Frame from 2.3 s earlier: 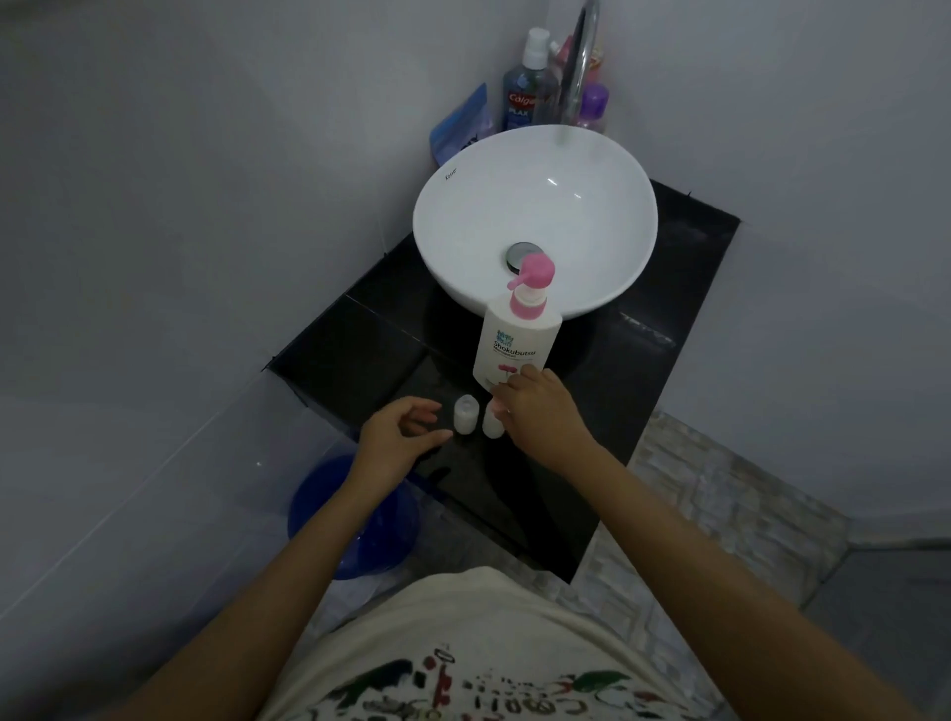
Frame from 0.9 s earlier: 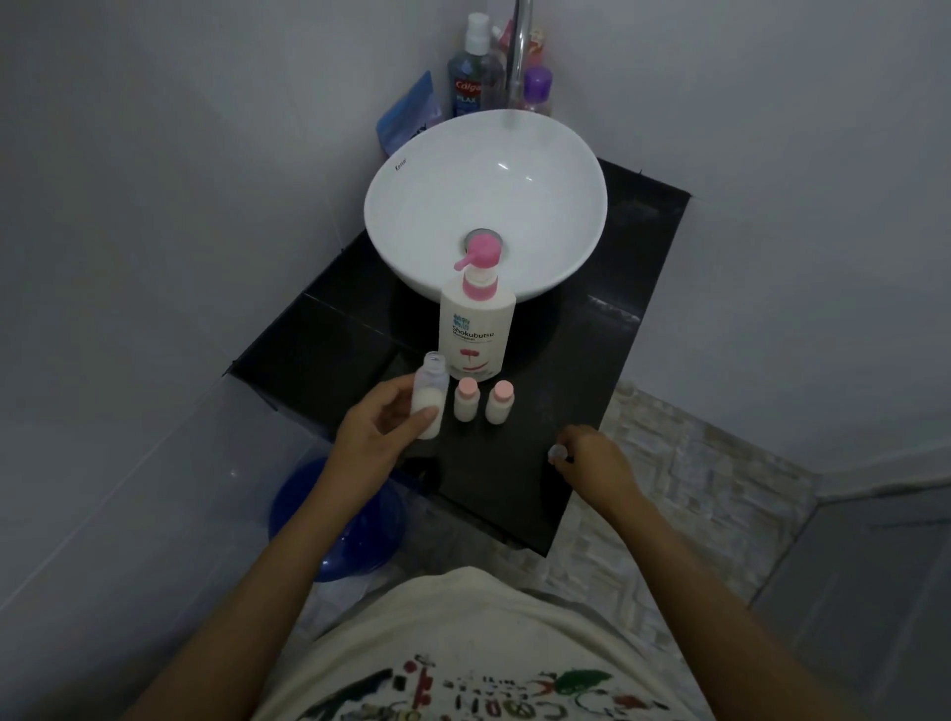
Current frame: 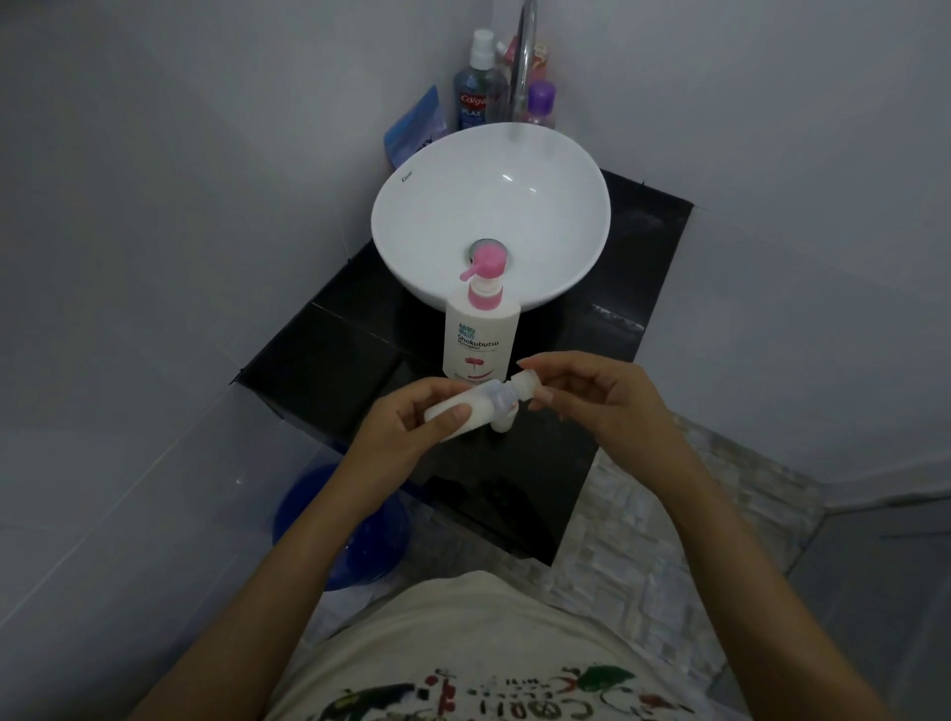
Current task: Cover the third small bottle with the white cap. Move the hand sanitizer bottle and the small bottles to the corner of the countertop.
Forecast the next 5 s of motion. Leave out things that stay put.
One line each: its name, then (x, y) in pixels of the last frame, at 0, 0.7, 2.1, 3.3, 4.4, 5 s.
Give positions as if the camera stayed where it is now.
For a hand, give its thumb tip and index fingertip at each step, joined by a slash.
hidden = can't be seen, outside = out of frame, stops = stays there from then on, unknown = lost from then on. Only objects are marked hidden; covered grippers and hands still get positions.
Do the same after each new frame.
small translucent white bottle: (468, 409) (477, 412) (473, 409) (462, 409) (433, 415) (444, 407)
small white cap: (523, 385) (537, 401) (528, 397) (510, 395) (437, 389) (443, 392)
left hand: (465, 408)/(476, 387) (475, 410)/(489, 388) (472, 405)/(485, 387) (465, 413)/(472, 388) (444, 427)/(434, 401) (450, 422)/(442, 399)
right hand: (539, 392)/(523, 362) (544, 372)/(533, 401) (528, 384)/(523, 384) (514, 384)/(505, 392) (497, 402)/(503, 389) (526, 396)/(533, 383)

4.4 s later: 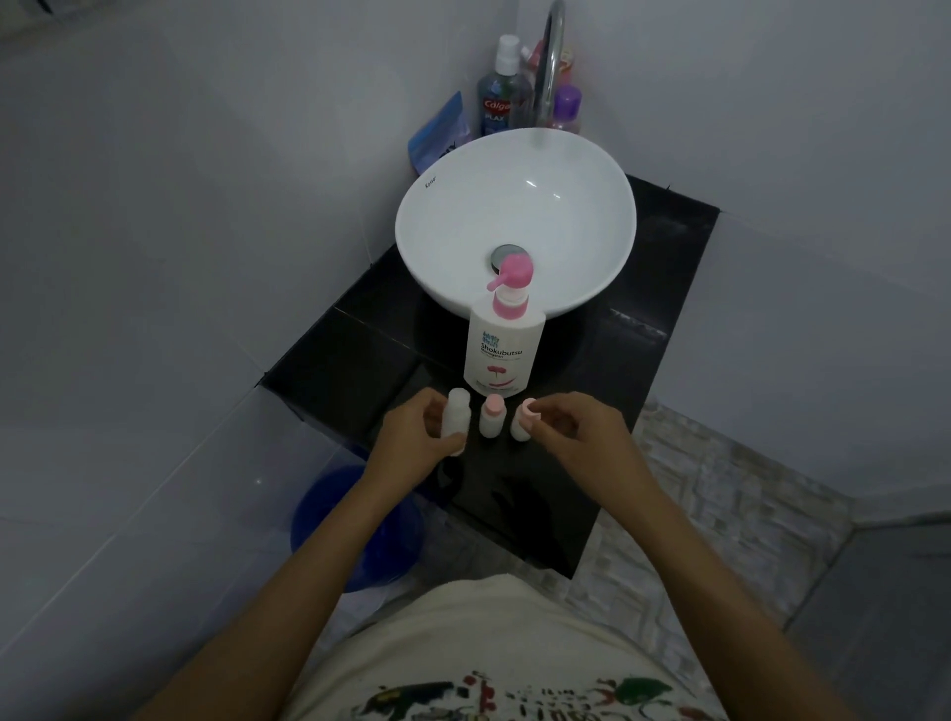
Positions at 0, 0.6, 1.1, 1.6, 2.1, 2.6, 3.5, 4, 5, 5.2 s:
white pump bottle with pink top: (504, 339) (504, 339) (504, 339) (506, 337) (417, 307) (297, 301) (281, 299) stops
small translucent white bottle: (455, 424) (464, 415) (463, 417) (463, 417) (463, 417) (463, 417) (463, 417) (463, 417) (383, 381) (324, 371)
small white cap: (459, 398) (464, 400) (463, 403) (463, 403) (463, 403) (463, 403) (463, 403) (463, 403) (378, 369) (314, 358)
small bottle with pink cap: (492, 416) (492, 416) (492, 416) (492, 416) (492, 416) (492, 416) (492, 416) (492, 416) (433, 368) (366, 346)
left hand: (465, 436)/(456, 409) (470, 430)/(462, 407) (439, 413)/(447, 372) (483, 366)/(483, 335) (411, 344)/(395, 316) (307, 333)/(280, 325) (293, 324)/(260, 316) (331, 367)/(320, 358) (398, 387)/(385, 369) (338, 375)/(319, 368)
right hand: (521, 414)/(527, 400) (549, 408)/(556, 394) (540, 372)/(551, 342) (521, 368)/(523, 347) (449, 336)/(450, 322) (338, 317)/(322, 299) (322, 309)/(306, 296) (401, 323)/(406, 317) (433, 379)/(438, 362) (361, 353)/(371, 343)

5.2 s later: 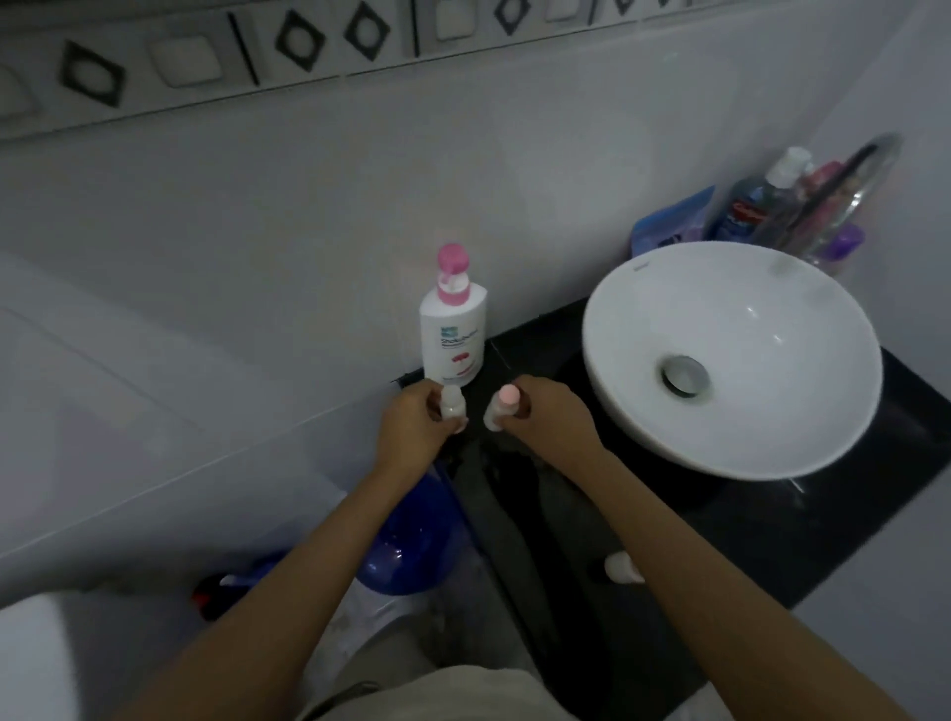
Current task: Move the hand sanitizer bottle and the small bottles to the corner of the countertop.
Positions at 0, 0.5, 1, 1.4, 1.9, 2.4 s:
small translucent white bottle: (453, 409) (442, 392) stops
small white cap: (452, 395) (441, 381) stops
small bottle with pink cap: (502, 407) (467, 382) stops
small bottle with pink cap: (623, 568) (623, 568) (623, 568) (623, 568) (625, 557) (540, 416)
left hand: (464, 420)/(451, 405) (451, 404)/(439, 397) (455, 410)/(439, 393) (473, 459)/(466, 442) (511, 545)/(511, 516) (508, 555)/(512, 518)
right hand: (496, 414)/(509, 407) (464, 386)/(473, 381) (467, 393)/(477, 375) (570, 453)/(584, 430) (618, 559)/(635, 551) (539, 420)/(546, 412)

